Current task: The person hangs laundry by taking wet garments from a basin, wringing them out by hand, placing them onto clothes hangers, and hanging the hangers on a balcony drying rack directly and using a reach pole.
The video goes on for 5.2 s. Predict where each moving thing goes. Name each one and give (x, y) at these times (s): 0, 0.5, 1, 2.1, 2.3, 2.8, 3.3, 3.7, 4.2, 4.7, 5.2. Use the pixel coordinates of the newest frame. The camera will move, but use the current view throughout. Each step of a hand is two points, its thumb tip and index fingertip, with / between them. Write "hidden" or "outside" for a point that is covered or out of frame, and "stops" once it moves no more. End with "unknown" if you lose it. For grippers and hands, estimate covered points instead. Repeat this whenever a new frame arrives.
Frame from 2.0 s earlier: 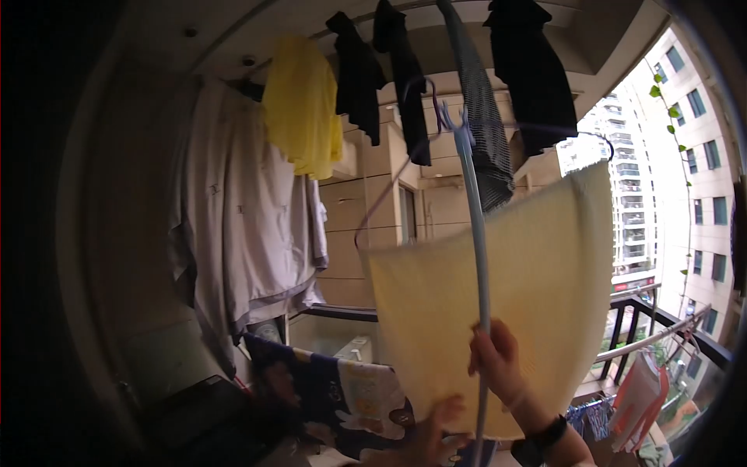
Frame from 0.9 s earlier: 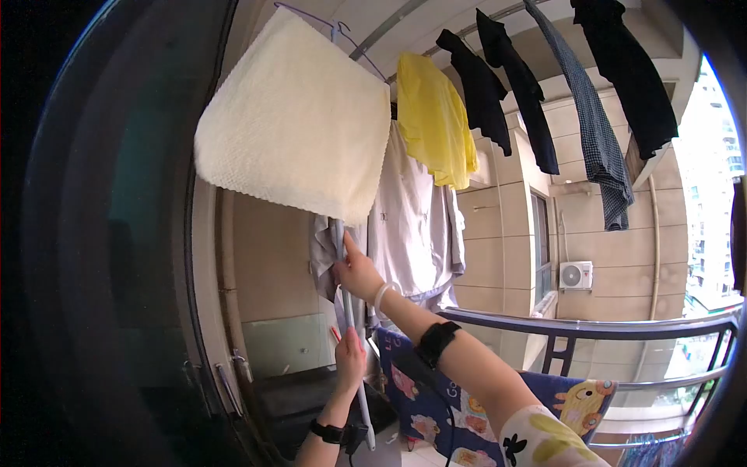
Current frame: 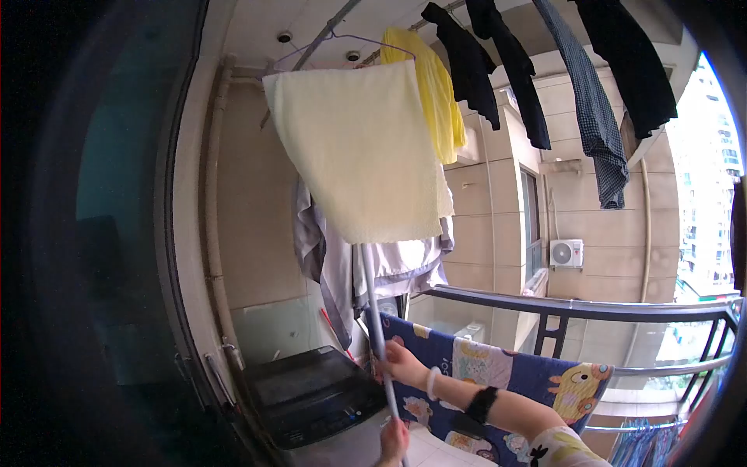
gray clothes reach pole: (370, 280) (503, 349) hidden hidden hidden hidden hidden hidden hidden hidden hidden
cream towel on a hanger: (362, 152) (372, 192) hidden hidden hidden hidden hidden hidden hidden hidden hidden
left hand: (408, 425)/(404, 424) outside outside unknown
right hand: (377, 363)/(377, 351) (481, 374)/(479, 377) unknown

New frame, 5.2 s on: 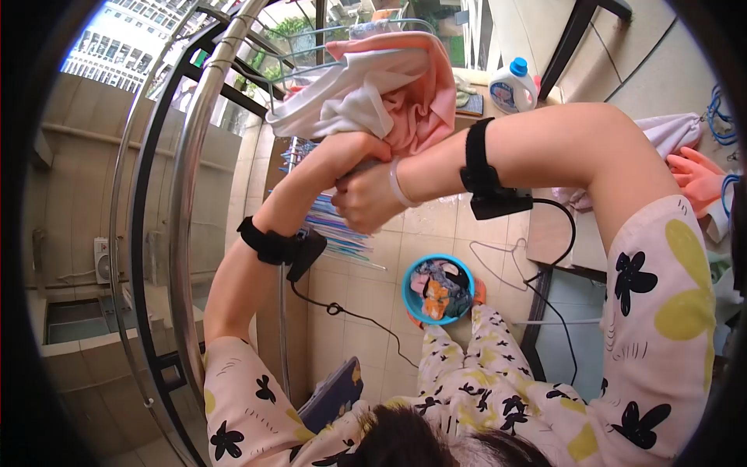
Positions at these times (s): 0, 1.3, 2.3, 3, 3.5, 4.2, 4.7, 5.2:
white baby bodysuit on a hanger: (338, 105) (324, 140) (345, 148) (335, 223) (302, 219) stops
salmon baby romper on a hanger: (420, 99) (405, 117) (413, 118) (313, 122) (342, 123) stops
purple wire hanger: (502, 262) (502, 262) (502, 262) (502, 262) (502, 262) (485, 258) (497, 252) (520, 227)
black bra: hidden hidden hidden hidden (469, 257) (461, 266) (444, 279) (433, 296)
left hand: (387, 148)/(386, 156) (355, 202)/(347, 193) (272, 96)/(278, 94) (254, 193)/(259, 184) (415, 286)/(415, 287) (465, 276)/(459, 272) (439, 281)/(440, 283) (429, 295)/(432, 299)
right hand: (363, 213)/(359, 206) (432, 168)/(453, 161) (316, 47)/(326, 57) (338, 93)/(333, 75) (514, 249)/(512, 251) (501, 245)/(501, 248) (507, 243)/(503, 244) (538, 213)/(532, 216)

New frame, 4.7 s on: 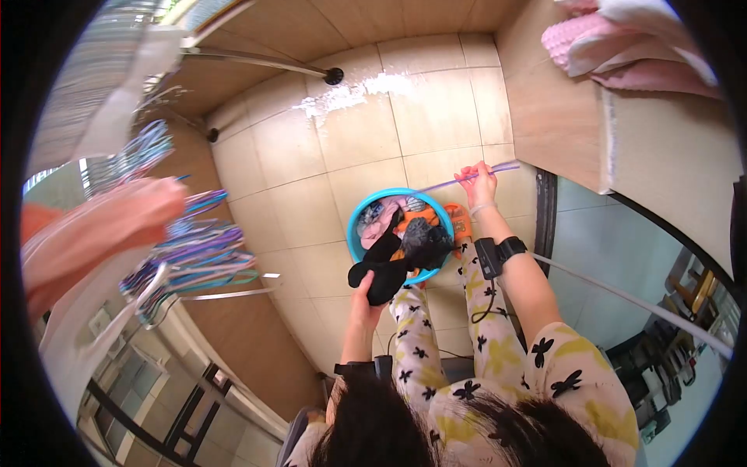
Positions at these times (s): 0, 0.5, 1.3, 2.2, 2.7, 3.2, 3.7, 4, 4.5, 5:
purple wire hanger: (467, 179) (511, 186) outside hidden hidden outside hidden hidden hidden (124, 447)
black bra: (379, 266) (309, 422) (291, 450) (218, 424) (160, 429) (173, 412) (159, 375) stops
dark green underwear: (430, 253) (430, 253) (430, 253) (430, 253) (430, 253) (430, 253) (430, 253) (430, 253) (425, 255) (399, 305)
left hand: (370, 274)/(378, 268) (280, 456)/(294, 449) outside outside outside (170, 459)/(182, 445) (294, 394)/(298, 386) (367, 334)/(368, 332) (406, 282)/(410, 282) (384, 297)/(381, 289)
right hand: (481, 161)/(476, 163) (558, 131)/(539, 142) outside unknown

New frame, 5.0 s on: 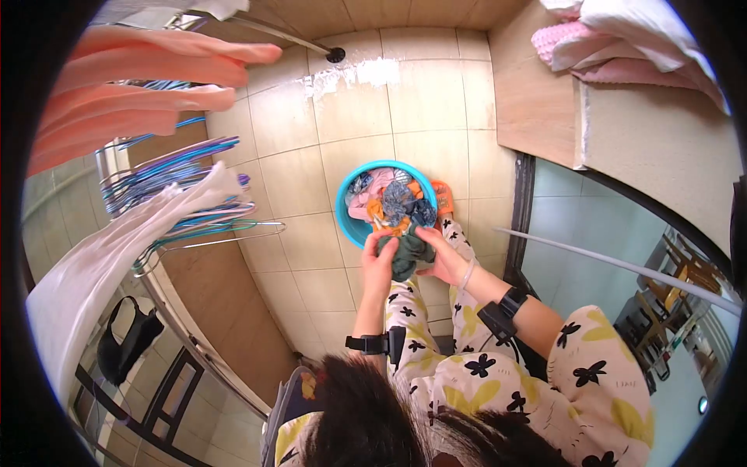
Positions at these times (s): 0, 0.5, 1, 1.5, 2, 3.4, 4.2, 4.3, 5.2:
dark green underwear: (406, 252) (378, 297) (310, 340) (287, 117) (314, 153) (336, 290) (257, 347) (263, 343) (304, 350)
left hand: (394, 242)/(391, 234) (332, 290)/(354, 231) (249, 329)/(277, 329) (284, 91)/(292, 116) (276, 134)/(300, 142) (329, 334)/(322, 323) (265, 394)/(255, 401) (264, 392)/(262, 391) (282, 402)/(282, 377)
right hand: (418, 239)/(409, 240) (395, 299)/(350, 307) (325, 377)/(302, 364) (276, 154)/(293, 146) (307, 170)/(318, 132) (398, 275)/(371, 262) (175, 144)/(183, 140) (179, 145)/(189, 139) (181, 142)/(180, 140)

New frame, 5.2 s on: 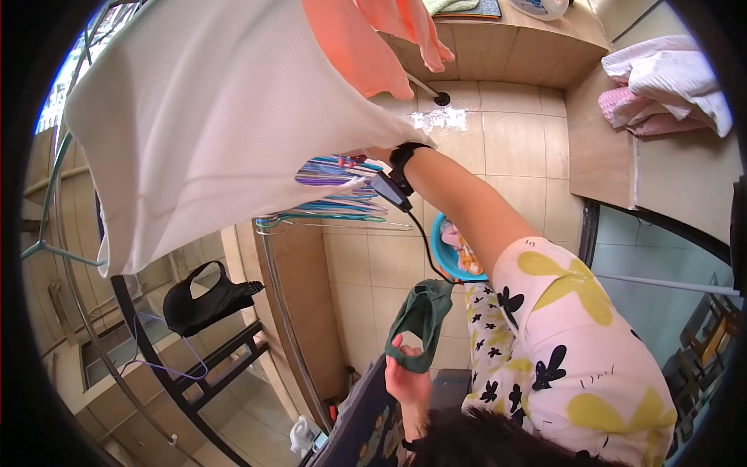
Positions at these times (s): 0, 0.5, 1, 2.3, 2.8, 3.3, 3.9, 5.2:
dark green underwear: (420, 319) (436, 308) (429, 318) (433, 302) (456, 314) (440, 327) (437, 343) (442, 355)
light blue plastic hanger: hidden hidden hidden hidden hidden (271, 220) (511, 335) outside
bunch of blue and purple hangers: (333, 196) (318, 216) (318, 275) (313, 292) stops
left hand: (393, 358)/(399, 336) (404, 354)/(415, 339) (406, 351)/(415, 336) (419, 336)/(429, 324) (428, 349)/(442, 338) (427, 363)/(438, 352) (411, 382)/(424, 373) outside/(273, 447)
right hand: (348, 137)/(342, 135) (323, 182)/(313, 179) (335, 256)/(325, 251) (302, 149)/(304, 136) (307, 242)/(306, 238) (294, 220)/(294, 219) (529, 331)/(531, 321) outside

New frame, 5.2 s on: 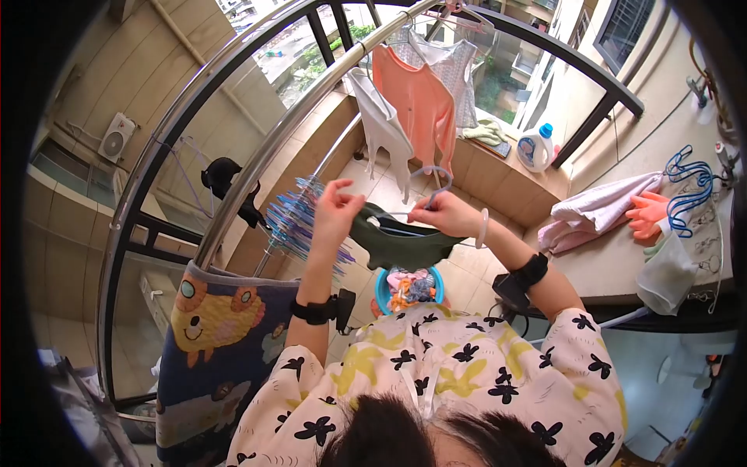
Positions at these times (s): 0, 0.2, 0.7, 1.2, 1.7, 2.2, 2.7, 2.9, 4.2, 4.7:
dark green underwear: (403, 243) (381, 226) (354, 154) (367, 164) stops
light blue plastic hanger: (414, 212) (385, 192) (346, 118) (349, 121) (352, 124) stops
gray underwear: (421, 285) (421, 285) (421, 285) (421, 285) (421, 289) (433, 263) (441, 246) (431, 241) (351, 291) (344, 329)
left hand: (362, 199)/(354, 186) (331, 183)/(320, 170) (365, 222)/(360, 217) (399, 294)/(397, 295) (396, 304)/(394, 307) (424, 246)/(426, 250) (419, 241)/(419, 237) (383, 243)/(387, 236) (361, 317)/(360, 313) (338, 350)/(338, 345)
right hand: (412, 216)/(412, 220) (382, 190)/(386, 196) (331, 128)/(335, 128) (450, 266)/(447, 266) (407, 290)/(409, 293) (457, 289)/(452, 276) (453, 237)/(447, 232) (471, 227)/(465, 217) (337, 236)/(336, 237) (324, 198)/(323, 194)

